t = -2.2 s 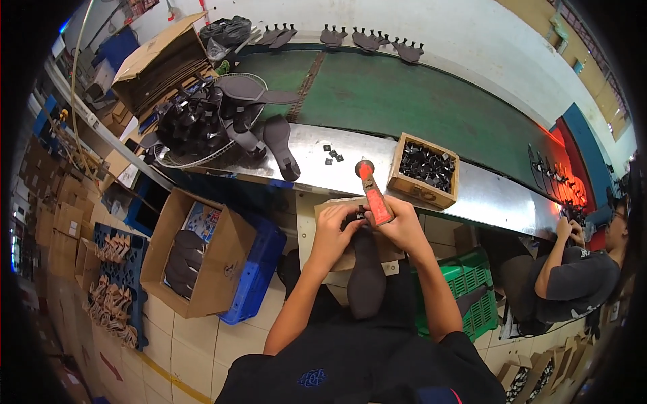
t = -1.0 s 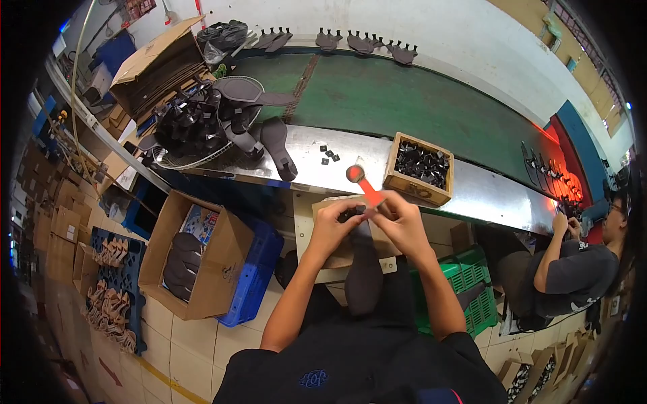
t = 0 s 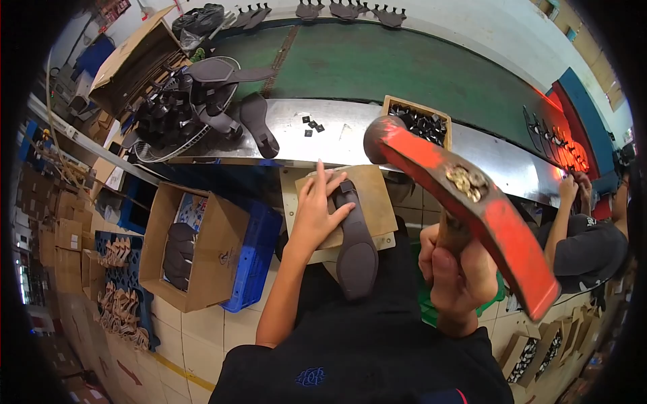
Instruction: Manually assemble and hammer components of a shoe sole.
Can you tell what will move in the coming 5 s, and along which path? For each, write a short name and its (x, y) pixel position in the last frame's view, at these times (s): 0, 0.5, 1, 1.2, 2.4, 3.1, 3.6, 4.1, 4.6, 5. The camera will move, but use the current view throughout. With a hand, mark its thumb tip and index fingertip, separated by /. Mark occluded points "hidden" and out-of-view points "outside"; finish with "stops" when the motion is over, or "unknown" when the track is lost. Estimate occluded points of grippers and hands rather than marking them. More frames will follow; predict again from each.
red hammer with wooden handle: (457, 217) (381, 210) (360, 215) (354, 222) (360, 223) (360, 223) (360, 223) (360, 223) (364, 222) (383, 258)
dark heeled shoe sole: (355, 242) (355, 243) (364, 323) (365, 329) (379, 390) (378, 389) (378, 339) (255, 122) (268, 124) (268, 124)
small black heel tip: (346, 187) (354, 220) (367, 274) (367, 279) (424, 360) (425, 358) (408, 294) hidden hidden hidden
left hand: (353, 206)/(324, 160) (349, 204)/(332, 162) (369, 292)/(376, 285) (369, 299)/(374, 298) (401, 378)/(407, 374) (403, 375)/(411, 373) (396, 315)/(400, 312) (247, 82)/(230, 70) (342, 119)/(346, 107) (481, 167)/(482, 147)
right hand: (412, 232)/(419, 195) (377, 226)/(377, 191) (382, 228)/(372, 206) (372, 241)/(359, 222) (426, 366)/(418, 347) (427, 361)/(420, 344) (417, 305)/(403, 279) (447, 253)/(447, 242) (404, 238)/(415, 212) (404, 274)/(414, 265)

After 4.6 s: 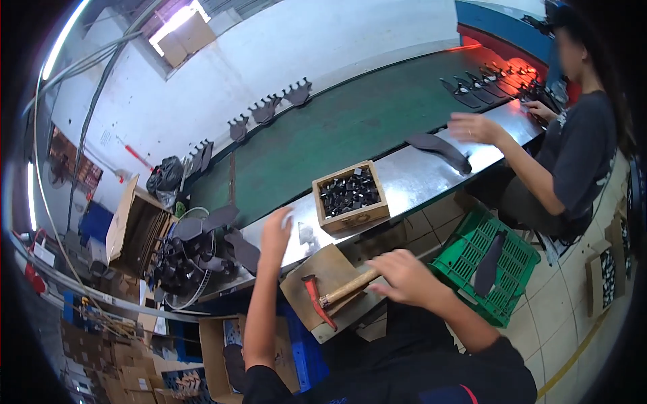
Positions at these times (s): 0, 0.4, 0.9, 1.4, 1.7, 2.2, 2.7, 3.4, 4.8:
red hammer with wooden handle: (339, 294) (381, 309) (496, 301) (474, 269) (469, 275) (439, 236) (352, 240) (316, 260) (315, 260)
dark heeled shoe sole: (440, 148) (440, 148) (470, 180) (323, 303) (328, 300) (328, 300) (324, 303) (346, 309) (347, 310)
small black heel tip: hidden hidden hidden hidden hidden (353, 227) (322, 268) (314, 271) (315, 270)
left hand: (293, 220)/(292, 209) (426, 177)/(418, 158) (452, 202)/(451, 196) (321, 250)/(318, 242) (347, 203)/(343, 200) (347, 230)/(343, 232) (311, 267)/(306, 263) (320, 277)/(311, 271) (322, 275)/(315, 269)
right hand: (376, 290)/(375, 264) (404, 313)/(410, 300) (475, 305)/(479, 316) (452, 273)/(458, 285) (441, 281)/(450, 292) (410, 254)/(402, 245) (330, 276)/(326, 266) (320, 271)/(315, 262) (318, 272)/(314, 264)

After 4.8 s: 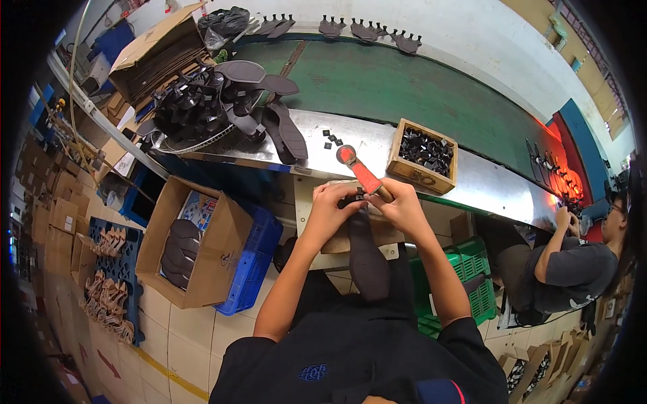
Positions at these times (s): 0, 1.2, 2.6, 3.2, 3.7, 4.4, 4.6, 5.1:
red hammer with wooden handle: (374, 186) (393, 208) (366, 221) (368, 226) stops
dark heeled shoe sole: (367, 252) (366, 250) (367, 317) (365, 377) (379, 376) (387, 378) (387, 377) (404, 345)
small black heel tip: (360, 195) hidden (370, 269) (413, 340) (429, 337) (437, 337) (434, 335) (419, 286)
left hand: (360, 204)/(356, 194) (362, 206)/(362, 197) (375, 286)/(378, 281) (396, 353)/(399, 350) (406, 358)/(411, 354) (416, 356)/(413, 354) (420, 350)/(401, 351) (411, 311)/(398, 315)
right hand: (368, 199)/(368, 188) (393, 244)/(397, 206) (392, 240)/(375, 219) (413, 345)/(402, 323) (429, 346)/(420, 322) (436, 341)/(427, 324) (436, 341)/(427, 325) (428, 271)/(414, 260)

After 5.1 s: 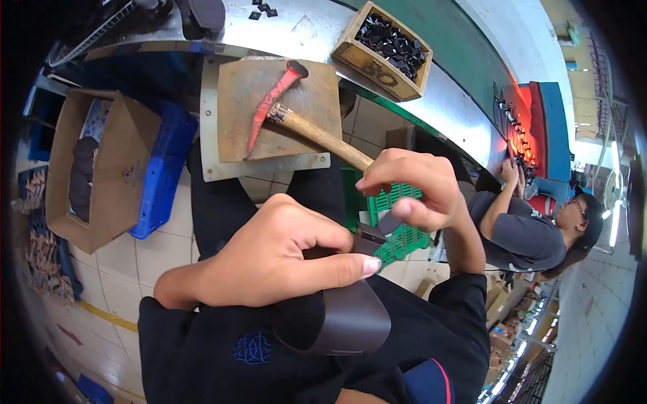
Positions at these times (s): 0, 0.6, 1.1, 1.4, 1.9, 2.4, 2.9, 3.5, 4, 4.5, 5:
red hammer with wooden handle: (293, 121) (293, 121) (293, 121) (293, 121) (293, 121) (306, 134) (316, 144) (389, 198) (404, 191) (471, 129) (425, 109)
dark heeled shoe sole: (344, 313) (278, 187) hidden hidden hidden hidden hidden hidden hidden hidden hidden
dark heeled shoe sole: hidden hidden hidden (516, 127) (486, 123) (492, 91) (235, 176) (271, 167) stops
small black heel tip: (372, 234) (278, 92) hidden hidden hidden hidden hidden hidden hidden hidden hidden
small black heel tip: hidden hidden hidden hidden hidden hidden hidden hidden (399, 32) (407, 102) (352, 117)
left hand: (358, 276)/(337, 275) (229, 123)/(236, 97) unknown
right hand: (390, 215)/(366, 188) (286, 226)/(277, 183) (288, 86)/(286, 47) (420, 147)/(425, 134) (489, 124)/(490, 129) (412, 145)/(403, 129) (331, 170)/(345, 141) (374, 196)/(371, 192) (382, 187)/(379, 181) (428, 123)/(425, 99) (346, 131)/(344, 108)

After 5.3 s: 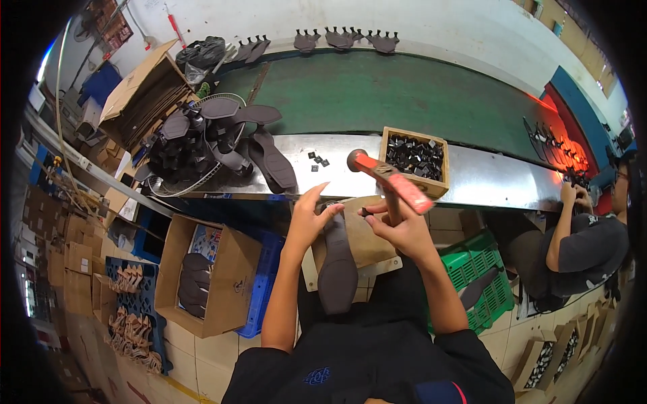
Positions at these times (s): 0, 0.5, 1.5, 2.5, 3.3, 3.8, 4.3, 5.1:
red hammer with wooden handle: (391, 194) (358, 198) (391, 203) (400, 238) (372, 226) (374, 240) stops
dark heeled shoe sole: (337, 263) (360, 264) (360, 269) (360, 270) (371, 319) (375, 336) (381, 354) (392, 350)
small black heel tip: (364, 213) (345, 210) (350, 215) hidden (373, 278) (379, 294) (392, 307) (404, 301)
left hand: (342, 206)/(333, 190) (352, 219)/(346, 210) (355, 221)/(352, 210) (360, 237)/(332, 193) (374, 296)/(373, 290) (382, 309)/(396, 326) (393, 324)/(404, 341) (406, 319)/(412, 337)
right hand: (368, 221)/(369, 207) (356, 215)/(351, 204) (393, 228)/(391, 200) (393, 263)/(388, 233) (387, 243)/(383, 219) (391, 278)/(366, 300) (406, 290)/(380, 318) (424, 283)/(393, 312)

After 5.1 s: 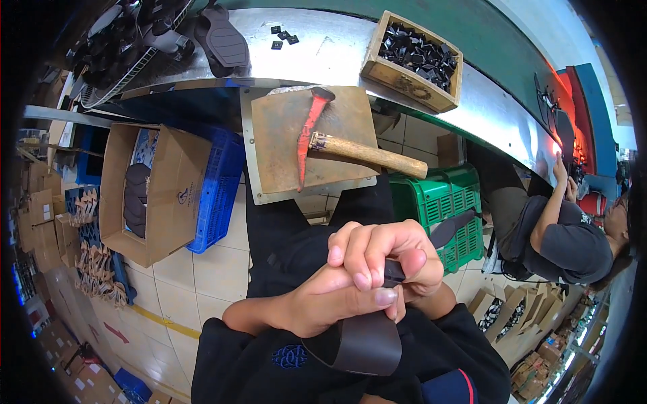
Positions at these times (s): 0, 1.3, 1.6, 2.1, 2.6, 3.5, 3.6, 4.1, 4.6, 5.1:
dark heeled shoe sole: (364, 338) (234, 29) stops
dark heeled shoe sole: hidden hidden hidden (576, 133) (576, 133) (537, 119) (560, 109) hidden (251, 236) (235, 303)
small black heel tip: hidden hidden hidden (463, 50) (440, 44) (451, 149) (438, 142) (333, 197) (304, 258) (279, 201)
left hand: (391, 298)/(393, 320) (221, 21)/(211, 16) (296, 14)/(292, 4) (396, 54)/(398, 43) (428, 42)/(425, 39) (444, 149)/(449, 135) (424, 142)/(438, 134) (322, 195)/(325, 172) (291, 259)/(288, 243) (284, 212)/(269, 187)
right hand: (439, 260)/(373, 287) (449, 118)/(444, 122) (420, 52)/(420, 50) (465, 59)/(467, 56) (456, 56)/(456, 52) (533, 135)/(534, 133) (546, 121)/(550, 110) (384, 208)/(397, 151) (310, 261)/(304, 242) (304, 202)/(288, 196)

